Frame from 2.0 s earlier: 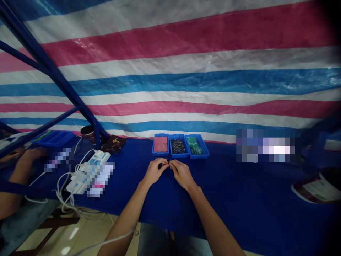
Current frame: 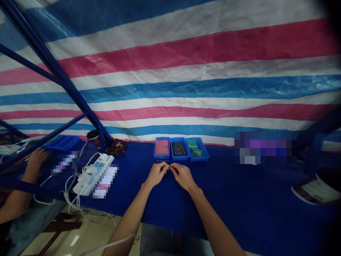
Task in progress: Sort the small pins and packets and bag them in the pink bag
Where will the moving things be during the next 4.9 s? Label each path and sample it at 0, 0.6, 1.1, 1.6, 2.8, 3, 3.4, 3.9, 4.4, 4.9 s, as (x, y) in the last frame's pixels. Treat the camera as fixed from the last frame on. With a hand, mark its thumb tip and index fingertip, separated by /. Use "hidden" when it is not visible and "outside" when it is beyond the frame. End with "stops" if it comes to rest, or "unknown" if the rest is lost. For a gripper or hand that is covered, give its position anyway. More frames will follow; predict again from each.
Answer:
left hand: (169, 166)/(169, 171) (169, 165)/(169, 171) (169, 166)/(169, 170) (169, 166)/(169, 171) (170, 167)/(170, 171) (169, 166)/(169, 171) (169, 166)/(170, 169) (162, 160)/(163, 162) (166, 165)/(167, 165) (168, 166)/(169, 165)
right hand: (172, 168)/(169, 169) (172, 168)/(170, 169) (173, 167)/(170, 169) (173, 167)/(170, 169) (173, 165)/(173, 172) (172, 166)/(171, 167) (174, 165)/(171, 167) (183, 160)/(180, 162) (176, 163)/(172, 161) (174, 165)/(172, 168)

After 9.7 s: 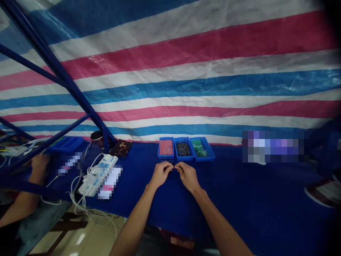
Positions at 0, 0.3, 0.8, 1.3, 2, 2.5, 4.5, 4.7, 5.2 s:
pile of green packets: (199, 149) (199, 149) (199, 149) (199, 149) hidden hidden (180, 181) stops
left hand: (173, 166)/(173, 170) (173, 166)/(174, 170) (174, 167)/(175, 171) (171, 163)/(171, 167) (172, 164)/(173, 167) (172, 164)/(173, 167) (184, 178)/(183, 167) (172, 166)/(175, 165) (174, 167)/(175, 166)
right hand: (177, 166)/(175, 169) (177, 165)/(178, 171) (180, 164)/(182, 175) (195, 141)/(195, 141) (193, 144)/(198, 144) (192, 143)/(197, 146) (198, 146)/(196, 146) (195, 150)/(194, 148) (181, 168)/(183, 166)

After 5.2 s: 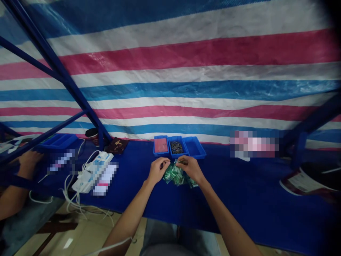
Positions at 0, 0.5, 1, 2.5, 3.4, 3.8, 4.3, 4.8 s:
left hand: (169, 163)/(170, 162) (170, 164)/(168, 170) (170, 164)/(167, 171) (171, 165)/(168, 168) stops
right hand: (176, 164)/(177, 162) (174, 161)/(179, 168) (174, 163)/(176, 171) (174, 163)/(172, 163) (176, 164)/(170, 159) (174, 163)/(173, 168) (173, 164)/(175, 168) (171, 165)/(171, 166)

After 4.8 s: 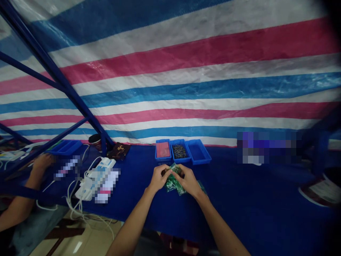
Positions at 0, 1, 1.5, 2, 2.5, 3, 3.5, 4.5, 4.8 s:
small green packet: (173, 169) (195, 150) stops
small green packet: hidden (198, 188) (198, 188) (197, 187) (216, 159) (206, 163) (205, 164) (172, 170) (174, 170)
left hand: (172, 170)/(171, 174) (168, 166)/(170, 167) (166, 165)/(169, 166) (170, 167)/(171, 169) (167, 166)/(169, 167) (159, 155)/(155, 149) (157, 155)/(156, 150) (172, 168)/(171, 170) (172, 170)/(172, 172)
right hand: (173, 171)/(174, 172) (198, 152)/(203, 149) (202, 142)/(203, 146) (200, 189)/(195, 179) (207, 159)/(210, 157) (200, 161)/(202, 158) (199, 161)/(203, 156) (174, 168)/(174, 168) (174, 172)/(176, 175)

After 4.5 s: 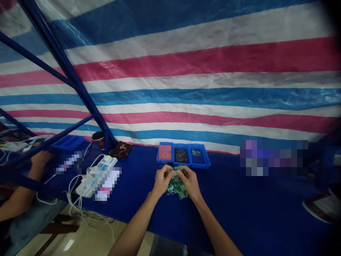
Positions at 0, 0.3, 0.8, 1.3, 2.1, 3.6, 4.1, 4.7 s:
left hand: (174, 171)/(173, 173) (175, 173)/(174, 175) (173, 172)/(169, 181) (175, 174)/(170, 184) (175, 175)/(171, 184) stops
right hand: (177, 171)/(176, 171) (177, 175)/(178, 179) (178, 173)/(182, 185) (178, 174)/(180, 181) (178, 175)/(178, 179) (179, 175)/(179, 179) (177, 176)/(176, 179) (180, 173)/(179, 177)

